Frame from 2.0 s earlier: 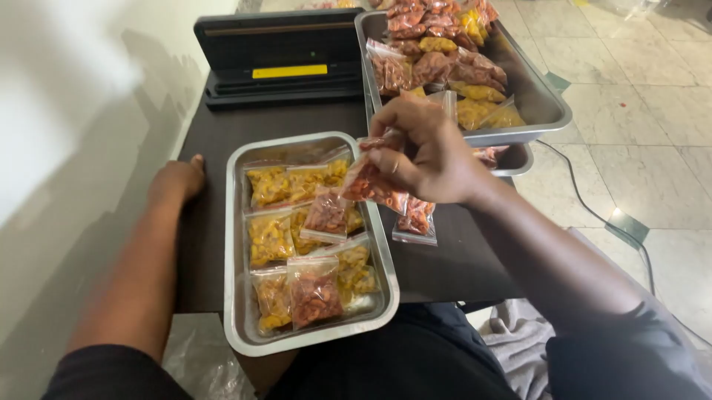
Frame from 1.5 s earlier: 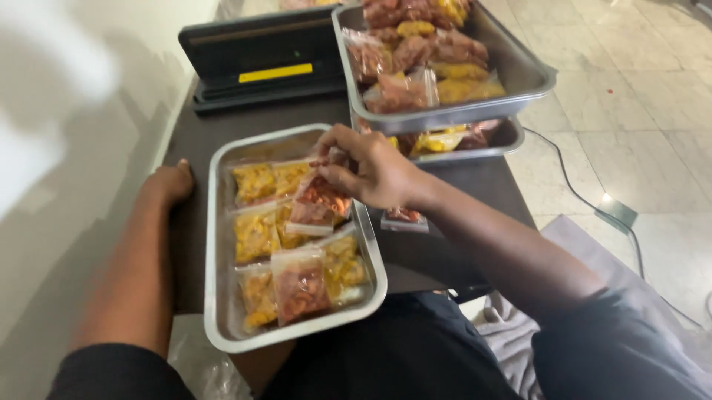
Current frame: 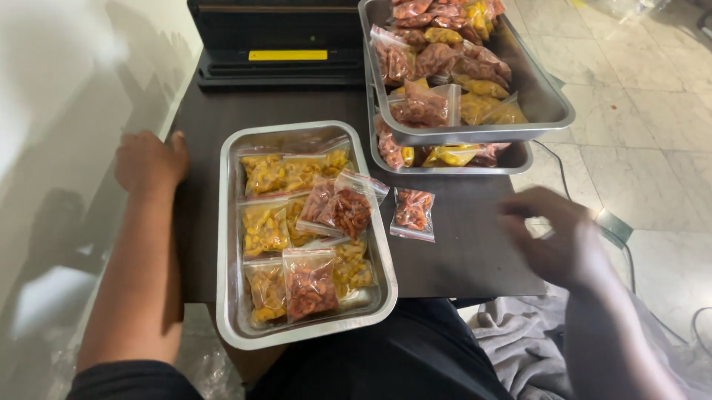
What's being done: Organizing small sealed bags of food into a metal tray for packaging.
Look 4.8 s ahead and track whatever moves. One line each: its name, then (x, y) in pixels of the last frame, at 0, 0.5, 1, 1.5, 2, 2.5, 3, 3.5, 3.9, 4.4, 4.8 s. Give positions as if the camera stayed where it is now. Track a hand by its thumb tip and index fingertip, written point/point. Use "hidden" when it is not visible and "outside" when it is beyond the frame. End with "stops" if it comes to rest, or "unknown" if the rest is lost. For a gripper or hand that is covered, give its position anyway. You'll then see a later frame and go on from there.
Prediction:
small metal tray: (304, 233) (304, 233) (304, 233) (303, 228) (288, 179) (276, 180) stops
small bag of red food: (413, 213) (410, 204) (267, 127) (279, 145) (303, 127) (285, 123) (266, 118) (282, 130) (279, 126) (269, 137) (266, 118)
left hand: (179, 131)/(149, 144) (203, 110)/(218, 124) (194, 119)/(217, 129) (225, 138)/(225, 130) (209, 94)/(191, 77) (272, 112)/(276, 92) (278, 123)/(280, 105) (285, 146)/(284, 121) (275, 124)/(277, 118) (268, 123)/(265, 92) (280, 151)/(282, 108)
right hand: (510, 217)/(502, 209) (415, 215)/(409, 195) (267, 148)/(273, 127) (288, 131)/(285, 127) (310, 132)/(303, 92) (300, 136)/(284, 134) (270, 165)/(261, 154) (287, 142)/(289, 129) (286, 131)/(292, 140) (270, 163)/(266, 118) (277, 147)/(291, 123)

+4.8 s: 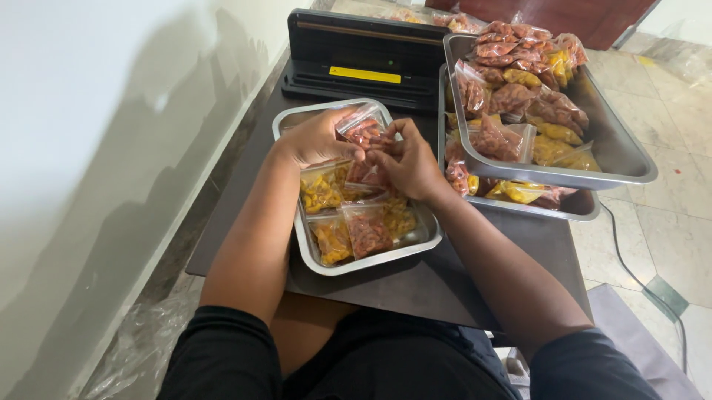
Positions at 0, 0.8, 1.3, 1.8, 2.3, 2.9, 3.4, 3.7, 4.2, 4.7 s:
small bag of red food: (363, 129) (360, 120) (351, 121) (326, 121) (314, 152) (317, 156) (319, 158) (313, 148) (301, 130) (301, 130)
left hand: (371, 160)/(377, 123) (349, 134)/(362, 94) (361, 115)/(357, 106) (340, 117)/(337, 116) (318, 121)/(298, 105) (331, 124)/(324, 121) (323, 132)/(315, 125) (325, 136)/(323, 133) (363, 162)/(372, 151) (356, 160)/(369, 152)
right hand: (366, 156)/(382, 137) (360, 166)/(360, 158) (360, 164)/(353, 143) (358, 185)/(368, 167) (359, 189)/(364, 166) (362, 189)/(365, 168) (361, 192)/(366, 169) (361, 176)/(364, 162) (366, 182)/(382, 163) (376, 165)/(381, 149)

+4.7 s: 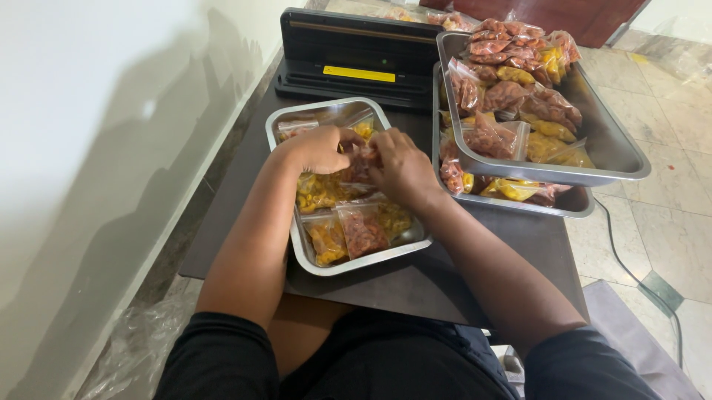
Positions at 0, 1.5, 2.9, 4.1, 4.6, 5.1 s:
small bag of red food: (360, 159) (358, 136) (366, 135) (359, 174) (343, 129) (339, 139)
left hand: (349, 160)/(362, 151) (346, 152)/(364, 112) (360, 152)/(364, 144) (357, 152)/(359, 150) (325, 109)/(320, 104) (340, 127)/(339, 118)
right hand: (370, 164)/(374, 148) (365, 161)/(376, 132) (380, 148)/(391, 103) (375, 148)/(382, 132) (363, 173)/(365, 154) (356, 193)/(360, 177)

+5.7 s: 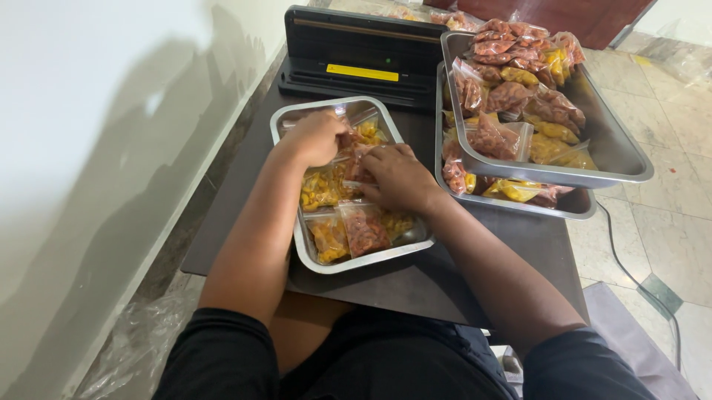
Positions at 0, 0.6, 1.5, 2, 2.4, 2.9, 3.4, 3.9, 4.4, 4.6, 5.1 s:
small bag of reddish food: (358, 170) (358, 170) (358, 170) (358, 170) (358, 170) (370, 167) (369, 165) (369, 164) (368, 165) (369, 164) (381, 135)
zip bag of red food: (498, 139) (498, 139) (498, 139) (498, 139) (495, 137) (498, 135) (507, 113) (354, 221) stops
left hand: (332, 140)/(342, 144) (333, 149)/(331, 139) (340, 146)/(340, 137) (354, 118)/(352, 118) (350, 101)/(351, 110) (364, 170)/(372, 164) (362, 169)/(370, 172) (370, 172)/(367, 164) (355, 178)/(360, 158) (360, 175)/(362, 159) (376, 130)/(377, 123)
right hand: (358, 190)/(366, 173) (360, 190)/(364, 176) (361, 190)/(367, 175) (401, 137)/(403, 116) (497, 128)/(497, 110) (507, 145)/(513, 140) (504, 102)/(531, 120) (356, 216)/(355, 196) (385, 155)/(378, 132) (375, 184)/(368, 140) (386, 160)/(392, 109)

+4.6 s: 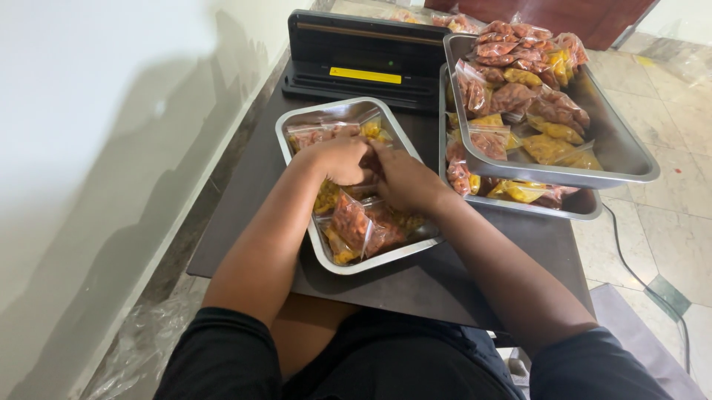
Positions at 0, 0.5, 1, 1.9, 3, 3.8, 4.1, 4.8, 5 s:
small bag of reddish food: (372, 167) (383, 137) (383, 131) (375, 124) (369, 134) stops
left hand: (363, 177)/(364, 161) (379, 133)/(379, 126) (374, 142)/(377, 126) (357, 106)/(369, 95) (347, 152)/(351, 142) (357, 162)/(361, 121) (346, 143)/(345, 130) (358, 138)/(354, 143) (362, 161)/(367, 143)
right hand: (377, 186)/(370, 143) (389, 163)/(394, 112) (382, 150)/(397, 135) (393, 145)/(387, 137) (360, 200)/(367, 161) (361, 184)/(365, 171) (352, 222)/(338, 167) (357, 212)/(365, 219) (357, 215)/(364, 219)

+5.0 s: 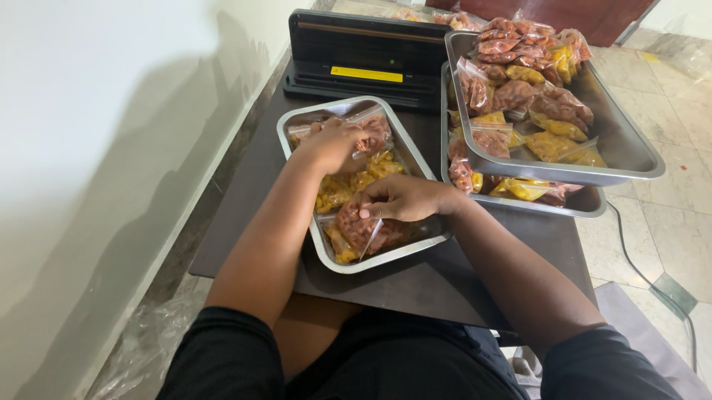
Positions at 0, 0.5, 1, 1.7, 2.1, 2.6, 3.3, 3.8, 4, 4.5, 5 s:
zip bag of red food: (359, 224) (362, 227) (367, 173) (380, 133) (374, 151) (382, 136) (379, 117) (379, 113) (374, 117) (382, 142) (387, 149)
left hand: (364, 161)/(369, 143) (366, 153)/(362, 128) (363, 144)/(358, 147) (366, 143)/(384, 111) (376, 136)/(388, 131) (373, 142)/(379, 131) (363, 117)/(360, 122) (373, 127)/(364, 129) (366, 120)/(359, 125) (390, 151)/(379, 142) (388, 149)/(384, 148)
right hand: (359, 216)/(366, 219) (362, 225)/(357, 222) (363, 166)/(366, 179) (378, 152)/(390, 118) (371, 162)/(367, 145) (387, 142)/(379, 131) (381, 148)/(380, 128) (373, 151)/(370, 127) (383, 149)/(392, 128) (389, 150)/(395, 139) (396, 147)/(409, 115)

